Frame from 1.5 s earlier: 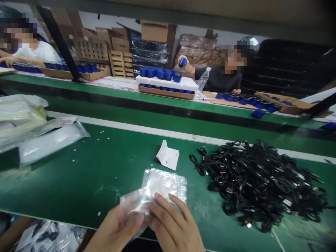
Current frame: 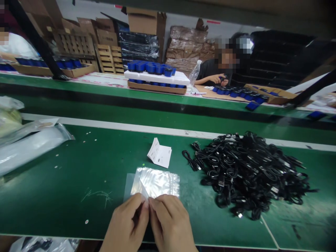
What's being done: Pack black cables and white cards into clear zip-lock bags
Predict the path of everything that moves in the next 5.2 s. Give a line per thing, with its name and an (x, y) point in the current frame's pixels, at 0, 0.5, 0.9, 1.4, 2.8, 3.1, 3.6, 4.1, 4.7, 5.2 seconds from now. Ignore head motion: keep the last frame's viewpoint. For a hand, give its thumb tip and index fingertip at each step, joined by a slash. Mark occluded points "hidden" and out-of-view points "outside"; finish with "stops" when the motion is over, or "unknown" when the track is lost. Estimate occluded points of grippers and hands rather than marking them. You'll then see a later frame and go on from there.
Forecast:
clear zip-lock bag: (138, 190) (128, 190) (142, 183) (141, 183) (130, 163) (127, 161) (124, 163) (135, 174) (136, 203) (136, 194)
white printed card: hidden hidden hidden (160, 156) (155, 201) (138, 213) (141, 201) (150, 202) (136, 203) (128, 192)
left hand: (146, 202)/(144, 218) (138, 202)/(135, 219) (133, 193)/(133, 208) (135, 193)/(137, 203) (126, 174)/(131, 183) (124, 176)/(125, 190) (120, 176)/(125, 186) (136, 192)/(135, 209) (147, 218)/(153, 225) (152, 197)/(148, 212)
right hand: (155, 205)/(147, 205) (152, 199)/(154, 211) (155, 177)/(157, 169) (150, 146)/(155, 154) (160, 187)/(161, 201) (144, 206)/(139, 198) (144, 205)/(144, 221) (160, 209)/(152, 207) (151, 202)/(147, 204) (189, 162)/(191, 161)

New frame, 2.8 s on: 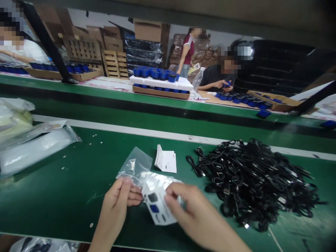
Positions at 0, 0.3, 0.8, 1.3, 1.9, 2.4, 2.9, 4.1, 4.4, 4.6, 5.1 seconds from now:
clear zip-lock bag: (135, 167) (133, 164) (130, 167) (141, 178) (141, 208) (141, 198) (138, 198) (140, 204) (141, 206) (142, 204) (149, 226)
white printed card: (161, 206) (144, 218) (145, 205) (155, 207) (141, 208) (133, 197) (133, 197) (135, 200) (135, 200) (135, 198) (146, 227)
coiled black USB cable: (193, 166) (193, 166) (193, 166) (193, 166) (193, 166) (192, 164) (171, 217) (155, 217) (147, 210) (144, 209) (148, 223)
left hand: (132, 177)/(136, 187) (130, 180)/(131, 194) (126, 180)/(131, 190) (142, 196)/(141, 214) (152, 224)/(159, 231) (156, 202)/(152, 218) (152, 202)/(155, 212) (150, 223)/(157, 225) (151, 224)/(159, 231) (152, 227)/(160, 238) (151, 230)/(151, 224)
right hand: (165, 193)/(167, 206) (149, 211)/(145, 203) (149, 211)/(149, 227) (165, 215)/(157, 213) (156, 207)/(152, 209) (193, 168)/(195, 167) (175, 222)/(166, 228) (166, 227)/(156, 220) (162, 215)/(157, 218) (156, 216)/(149, 217) (166, 219)/(153, 221)

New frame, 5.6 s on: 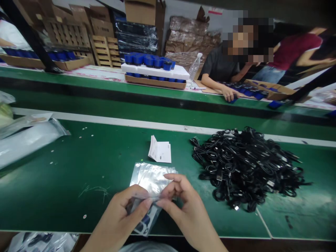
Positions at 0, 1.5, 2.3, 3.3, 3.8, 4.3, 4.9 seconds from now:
clear zip-lock bag: (145, 215) (155, 215) (154, 219) hidden hidden hidden hidden
white printed card: (143, 220) hidden (154, 224) hidden hidden hidden hidden
coiled black USB cable: (143, 213) hidden (154, 221) hidden hidden hidden hidden
clear zip-lock bag: hidden hidden hidden (154, 188) (152, 190) (147, 198) (140, 208)
left hand: (151, 198)/(151, 204) (152, 201)/(159, 199) (151, 202)/(154, 209) unknown
right hand: (160, 200)/(161, 184) (156, 201)/(155, 208) (163, 200)/(159, 210) (157, 199)/(153, 187) (160, 203)/(153, 201) (156, 215)/(157, 194) (156, 211)/(161, 189)

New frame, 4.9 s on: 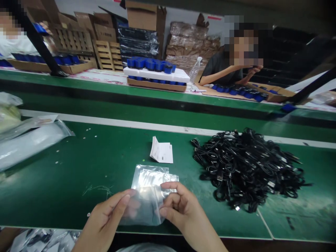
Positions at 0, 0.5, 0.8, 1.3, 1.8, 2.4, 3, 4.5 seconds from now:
clear zip-lock bag: (143, 206) (145, 183) (149, 182) (149, 185) (148, 183) (137, 176) (127, 155) (136, 191)
white printed card: hidden hidden hidden hidden hidden (159, 151) (141, 202) (137, 192)
left hand: (127, 195)/(132, 189) (149, 204)/(150, 208) (147, 199)/(147, 214) (147, 201)/(141, 222) (132, 200)/(127, 220) (129, 187)/(126, 206) (124, 174)/(130, 181) unknown
right hand: (158, 208)/(162, 188) (148, 206)/(158, 198) (150, 207)/(148, 193) (159, 202)/(154, 212) (157, 195)/(157, 206) (157, 160)/(157, 144) (145, 201)/(142, 202) (160, 208)/(155, 202)

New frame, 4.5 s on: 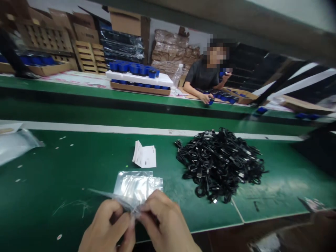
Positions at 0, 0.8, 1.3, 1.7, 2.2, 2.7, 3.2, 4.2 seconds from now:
clear zip-lock bag: (116, 200) (120, 196) (123, 194) (129, 192) (129, 193) (139, 195) (133, 219) (138, 210)
white printed card: (117, 201) (118, 195) (119, 192) (124, 188) (125, 189) (137, 188) (126, 217) (136, 214)
coiled black USB cable: hidden hidden (155, 203) (148, 201) (140, 199) (138, 197) (131, 216) (137, 213)
right hand: (142, 214)/(136, 208) (221, 167)/(205, 159) (163, 190)/(166, 192) (149, 195)/(155, 203) (150, 209)/(146, 218) (150, 210)/(141, 212) (159, 232)/(142, 224) (155, 198)/(152, 189)

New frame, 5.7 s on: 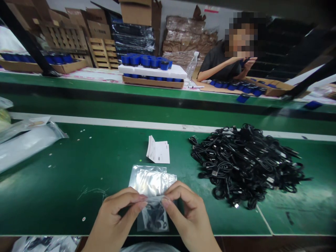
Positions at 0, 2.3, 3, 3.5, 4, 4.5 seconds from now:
clear zip-lock bag: hidden (133, 207) (130, 205) (134, 187) (135, 187) (122, 200)
right hand: (165, 198)/(166, 208) (149, 217)/(140, 222) (148, 205)/(164, 197) (143, 207)/(152, 203) (150, 212)/(149, 207) (150, 204)/(138, 199)

